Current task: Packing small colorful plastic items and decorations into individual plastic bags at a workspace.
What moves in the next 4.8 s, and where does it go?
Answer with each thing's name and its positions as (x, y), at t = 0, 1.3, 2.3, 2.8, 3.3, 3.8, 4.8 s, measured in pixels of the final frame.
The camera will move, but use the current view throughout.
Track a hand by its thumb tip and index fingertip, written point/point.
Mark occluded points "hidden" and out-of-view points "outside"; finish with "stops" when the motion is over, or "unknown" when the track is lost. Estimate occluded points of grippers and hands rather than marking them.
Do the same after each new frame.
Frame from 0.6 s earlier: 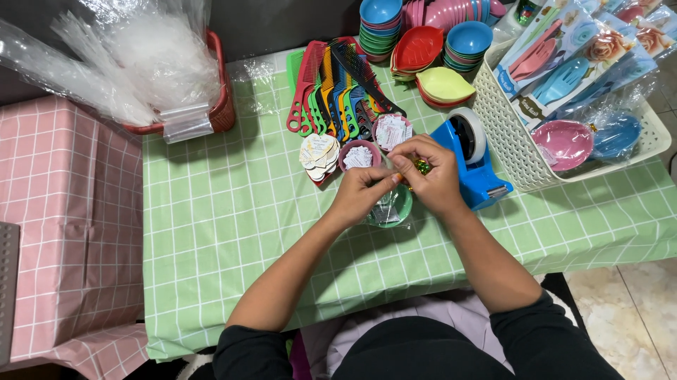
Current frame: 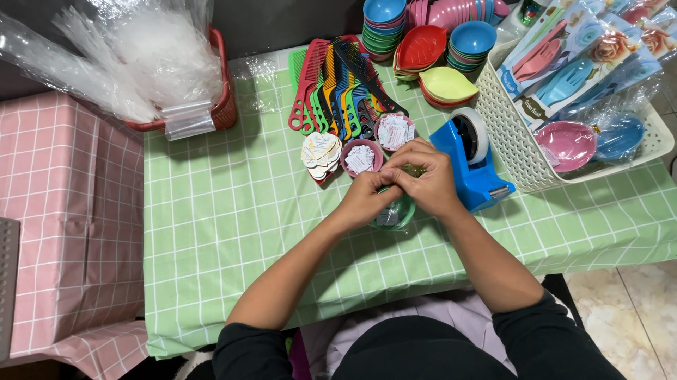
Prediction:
green bowl in clear bag with gold twist tie: (390, 207) (378, 176) (435, 131) (579, 102) (541, 111) (530, 111) (530, 111)
left hand: (400, 189)/(403, 197) (359, 141)/(376, 140) (386, 189)/(380, 146) (390, 186)/(385, 153) (387, 179)/(387, 151) (382, 165)/(370, 134) (142, 121)/(143, 111)
right hand: (379, 169)/(383, 171) (401, 146)/(407, 124) (464, 123)/(472, 129) (607, 107)/(619, 114) (565, 114)/(577, 122) (478, 142)/(485, 137) (384, 200)/(384, 174)

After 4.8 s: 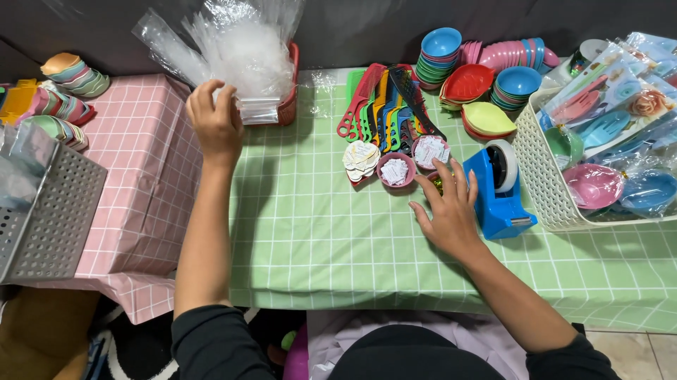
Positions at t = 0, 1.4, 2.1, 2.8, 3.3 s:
empty clear plastic bag: hidden (248, 70) (249, 58) (395, 234) (406, 238)
left hand: (230, 98)/(233, 91) (243, 73)/(249, 70) (212, 43)/(219, 47) (405, 204)/(404, 190) (414, 212)/(408, 197)
right hand: (412, 201)/(416, 178) (418, 202)/(420, 184) (418, 202)/(420, 184) (429, 204)/(422, 190) (420, 202)/(417, 198)

